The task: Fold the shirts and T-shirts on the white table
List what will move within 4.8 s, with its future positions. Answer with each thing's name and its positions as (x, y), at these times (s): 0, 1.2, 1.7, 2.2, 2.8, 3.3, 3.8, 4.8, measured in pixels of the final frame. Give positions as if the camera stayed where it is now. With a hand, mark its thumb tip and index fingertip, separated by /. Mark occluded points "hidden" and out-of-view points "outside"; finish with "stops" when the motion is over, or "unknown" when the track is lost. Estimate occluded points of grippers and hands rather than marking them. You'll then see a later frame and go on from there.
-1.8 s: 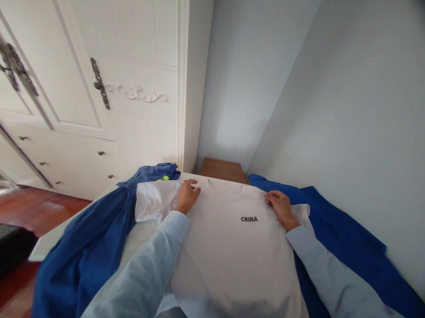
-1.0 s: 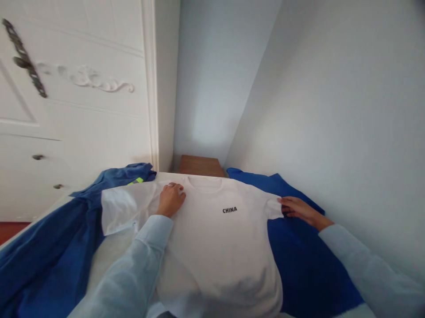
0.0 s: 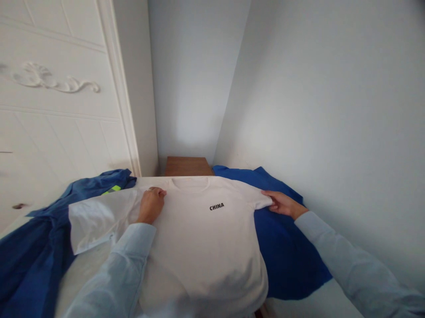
right hand: (260, 193)/(266, 197) (238, 222)/(231, 210) (239, 225)/(234, 218) (235, 199)/(228, 196) (229, 182)/(224, 185) (233, 187)/(226, 181) (240, 208)/(234, 197) (234, 175)/(230, 175)

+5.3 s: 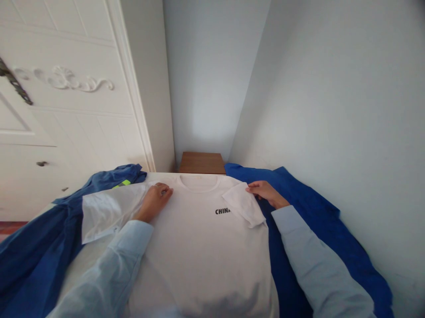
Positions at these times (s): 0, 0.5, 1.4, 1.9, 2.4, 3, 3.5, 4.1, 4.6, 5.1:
right hand: (247, 189)/(246, 189) (249, 187)/(251, 190) (250, 194)/(253, 195) (248, 190)/(250, 192) (249, 192)/(252, 191) (248, 183)/(249, 187) (249, 181)/(249, 185) (239, 186)/(240, 178) (230, 200)/(227, 190) (234, 191)/(231, 187)

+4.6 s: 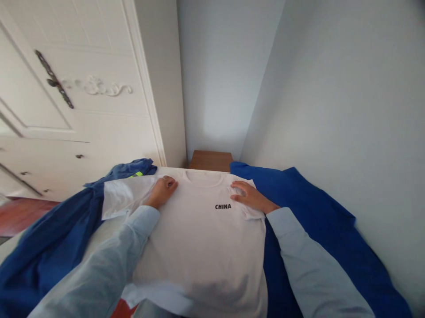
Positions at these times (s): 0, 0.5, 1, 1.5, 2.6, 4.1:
white T-shirt with CHINA print: (205, 238) (203, 239) (200, 242) stops
left hand: (176, 182)/(175, 188) (170, 187)/(173, 187) (119, 192)/(114, 189) (111, 193)/(99, 190) (135, 183)/(127, 183) (148, 201)/(152, 192)
right hand: (231, 196)/(229, 186) (235, 187)/(233, 184) (243, 181)/(243, 182) (243, 180)/(246, 182) (242, 180)/(244, 180) (240, 184)/(242, 183)

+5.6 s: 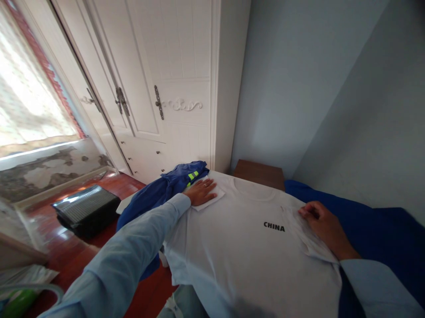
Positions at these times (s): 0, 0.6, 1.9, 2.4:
white T-shirt with CHINA print: (244, 254) (244, 256) (246, 259) (245, 265)
left hand: (216, 195)/(216, 184) (208, 182)/(210, 182) (184, 281)/(181, 267) (169, 295)/(173, 296)

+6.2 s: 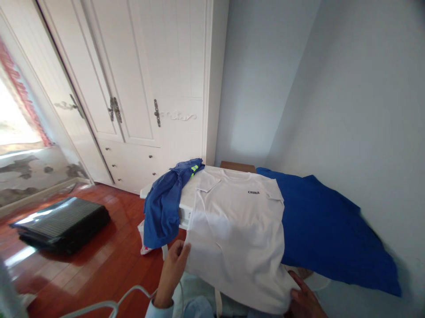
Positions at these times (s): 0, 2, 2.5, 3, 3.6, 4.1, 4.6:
white T-shirt with CHINA print: (237, 225) (239, 224) (239, 224) (242, 224) (249, 196) (240, 186) (238, 185)
left hand: (192, 243)/(187, 254) (160, 247)/(164, 231) (170, 242)/(169, 234) (173, 224)/(162, 217) (193, 174)/(189, 171) (207, 162)/(207, 163) (208, 156)/(206, 158)

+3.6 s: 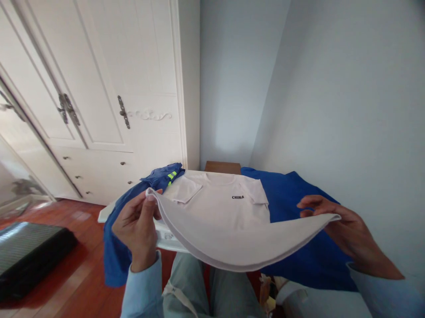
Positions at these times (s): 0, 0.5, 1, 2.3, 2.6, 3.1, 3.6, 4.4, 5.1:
white T-shirt with CHINA print: (224, 226) (222, 194) stops
left hand: (152, 196)/(149, 191) (186, 168)/(186, 169) (187, 160)/(185, 163) (199, 194)/(198, 186) (199, 195)/(197, 186) (199, 195)/(198, 186) (200, 196)/(198, 186) (206, 182)/(202, 177) (204, 177)/(202, 177)
right hand: (321, 219)/(317, 218) (257, 175)/(260, 172) (260, 172)/(263, 170) (269, 212)/(264, 195) (278, 205)/(269, 191) (266, 208)/(266, 192) (268, 193)/(267, 188) (237, 180)/(236, 176) (238, 171)/(240, 173)

